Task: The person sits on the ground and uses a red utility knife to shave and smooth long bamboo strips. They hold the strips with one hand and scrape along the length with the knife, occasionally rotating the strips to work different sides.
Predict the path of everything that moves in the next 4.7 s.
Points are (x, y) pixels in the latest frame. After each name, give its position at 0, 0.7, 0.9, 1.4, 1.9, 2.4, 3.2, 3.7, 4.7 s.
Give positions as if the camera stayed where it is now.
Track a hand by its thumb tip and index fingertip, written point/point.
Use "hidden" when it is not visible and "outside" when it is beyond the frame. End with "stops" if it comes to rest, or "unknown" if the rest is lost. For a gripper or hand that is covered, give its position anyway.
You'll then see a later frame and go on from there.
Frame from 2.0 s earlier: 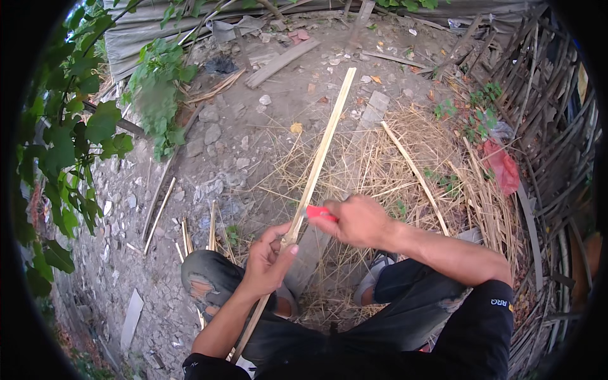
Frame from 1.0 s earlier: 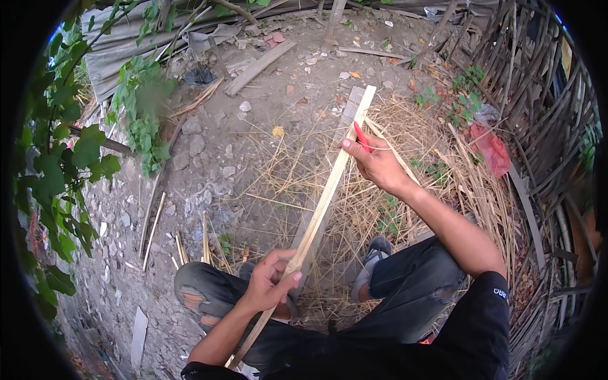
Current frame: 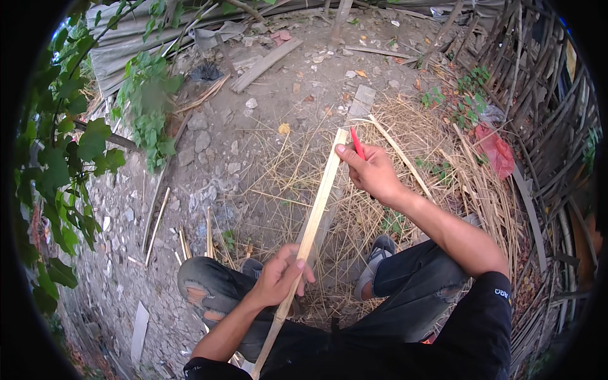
long bamboo strip: (303, 255) (280, 239) (287, 244) (288, 253) (283, 241) (287, 253) stops
red utility knife: (358, 145) (308, 216) (324, 173) (387, 125) (309, 217) (376, 137) (385, 126) (305, 233) (322, 185)
left hand: (300, 261)/(307, 247) (277, 240)/(290, 228) (282, 247)/(297, 235) (289, 261)/(299, 249) (282, 244)/(294, 233) (282, 255)/(301, 252) (277, 261)/(295, 246) (279, 251)/(294, 234) (283, 256)/(299, 243)
right hand: (338, 149)/(338, 167) (302, 227)/(322, 218) (313, 184)/(334, 187) (378, 122)/(394, 147) (303, 223)/(324, 220) (367, 141)/(382, 163) (376, 120)/(390, 149) (298, 241)/(324, 238) (316, 188)/(342, 203)

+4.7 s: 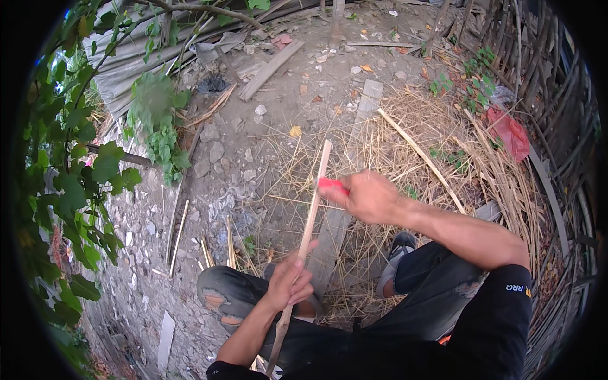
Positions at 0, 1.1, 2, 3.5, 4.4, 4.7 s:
red utility knife: (333, 186) (385, 128) (348, 171) (352, 144) (379, 133) (321, 237)
left hand: (298, 259)/(315, 245) (301, 265)/(308, 246) (305, 261)/(308, 244) (305, 264)/(306, 245) (300, 267)/(299, 254) (303, 256)/(302, 241)
right hand: (326, 190)/(354, 202) (375, 127)/(394, 153) (336, 177)/(361, 192) (345, 144)/(366, 170) (365, 133)/(385, 156) (315, 243)/(338, 241)

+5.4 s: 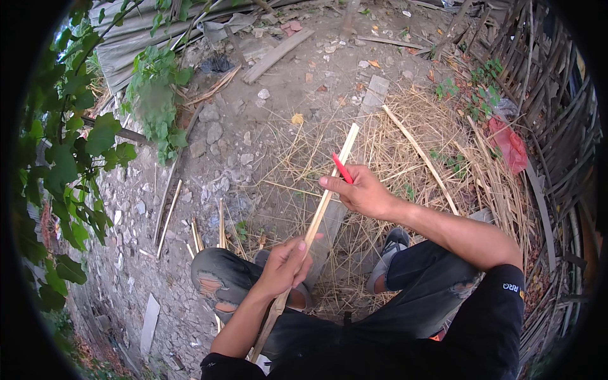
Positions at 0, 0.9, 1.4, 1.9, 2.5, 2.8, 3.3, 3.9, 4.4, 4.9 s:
long bamboo strip: (307, 243) (301, 230) (307, 254) (308, 226) (310, 248) (304, 240) (300, 258) stops
red utility knife: (343, 170) (321, 225) (396, 102) (330, 210) (401, 115) (362, 161) (440, 110) (390, 129) (413, 118) (411, 119)
left hand: (303, 244)/(319, 236) (299, 243)/(305, 220) (305, 273)/(309, 248) (307, 247)/(307, 222) (303, 263)/(305, 241) (296, 255)/(299, 236) (291, 273)/(297, 252) (291, 271)/(294, 250) (287, 272)/(293, 252) (290, 275)/(297, 255)
right hand: (323, 179)/(335, 193) (316, 234)/(334, 232) (393, 97)/(399, 131) (326, 214)/(347, 217) (394, 111)/(405, 136) (353, 164)/(370, 178) (436, 103)/(437, 130) (382, 129)/(396, 151) (408, 117)/(416, 139) (403, 117)/(414, 140)

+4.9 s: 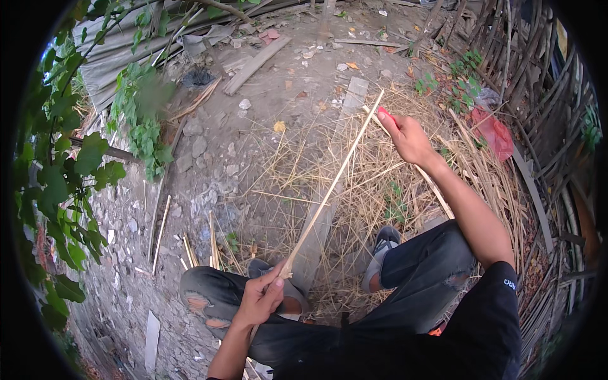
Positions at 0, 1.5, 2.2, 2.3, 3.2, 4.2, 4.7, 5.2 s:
long bamboo strip: (288, 266) (286, 264) (290, 252) (294, 267) (299, 269) (286, 247) (134, 188) (332, 145)
red utility knife: (389, 117) (393, 105) (331, 167) (357, 127) (385, 120) (314, 207) (315, 202) (343, 165)
left hand: (280, 280)/(286, 261) (288, 278)/(283, 248) (293, 263)/(293, 246) (296, 274)/(297, 256) (295, 283)/(299, 263) (285, 254)/(294, 243) (139, 187)/(135, 170) (330, 181)/(328, 168)
right hand: (379, 115)/(393, 137) (389, 108)/(395, 129) (323, 167)/(348, 193) (344, 133)/(365, 162) (381, 117)/(395, 145) (305, 217)/(323, 219) (303, 219)/(318, 215) (323, 174)/(325, 121)

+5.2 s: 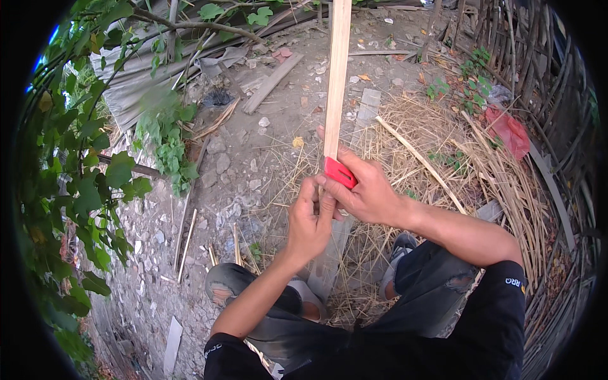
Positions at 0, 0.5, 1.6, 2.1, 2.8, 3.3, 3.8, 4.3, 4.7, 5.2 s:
long bamboo strip: (331, 157) (320, 169) (223, 207) (313, 142) (313, 147) (313, 159) (319, 156) (314, 161) (322, 164) (325, 172)
red utility knife: (340, 174) (332, 187) (338, 178) (319, 198) (317, 216) (325, 183) (333, 173) (327, 185) (337, 173) (330, 176)
left hand: (331, 189)/(329, 178) (316, 204)/(307, 176) (153, 298)/(180, 260) (292, 214)/(306, 206) (301, 221)/(311, 202) (301, 230)/(307, 210) (303, 227)/(311, 208) (298, 228)/(311, 213) (306, 233)/(315, 215) (296, 228)/(314, 216)
right hand: (323, 183)/(322, 136) (332, 195)/(323, 165) (324, 190)/(334, 184) (312, 205)/(326, 208) (313, 222)/(327, 221) (318, 189)/(338, 192) (327, 179)/(345, 176) (320, 192)/(343, 191) (330, 179)/(351, 178) (328, 180)/(348, 174)

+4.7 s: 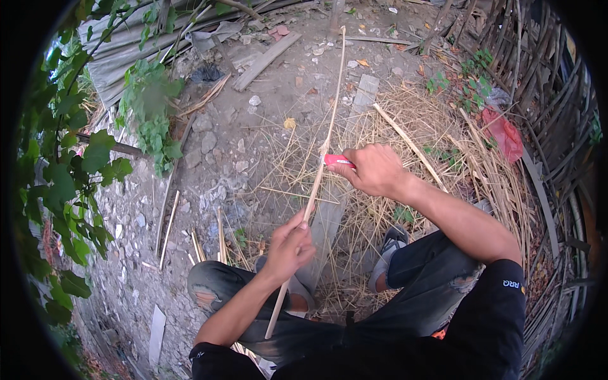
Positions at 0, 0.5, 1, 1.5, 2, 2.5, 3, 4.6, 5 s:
long bamboo strip: (325, 150) (329, 160) (326, 166) (347, 172) (363, 198) (333, 152) (327, 158) (343, 184) (278, 141)
red utility knife: (339, 161) (332, 164) (357, 162) (351, 158) (410, 111) (348, 171) (333, 184) (409, 117) (335, 180)
left hand: (304, 225)/(313, 206) (294, 221)/(314, 208) (296, 222)/(314, 208) (308, 231)/(325, 222) (330, 253)/(338, 235) (313, 224)/(315, 204) (305, 232)/(308, 211) (302, 265)/(311, 240) (296, 228)/(289, 200)
right hand: (333, 168)/(353, 167) (330, 169)/(351, 163) (354, 174)/(356, 163) (336, 176)/(342, 175) (393, 99)/(388, 105) (342, 175)/(361, 182) (333, 170)/(351, 170) (397, 113)/(408, 130) (318, 195)/(321, 182)

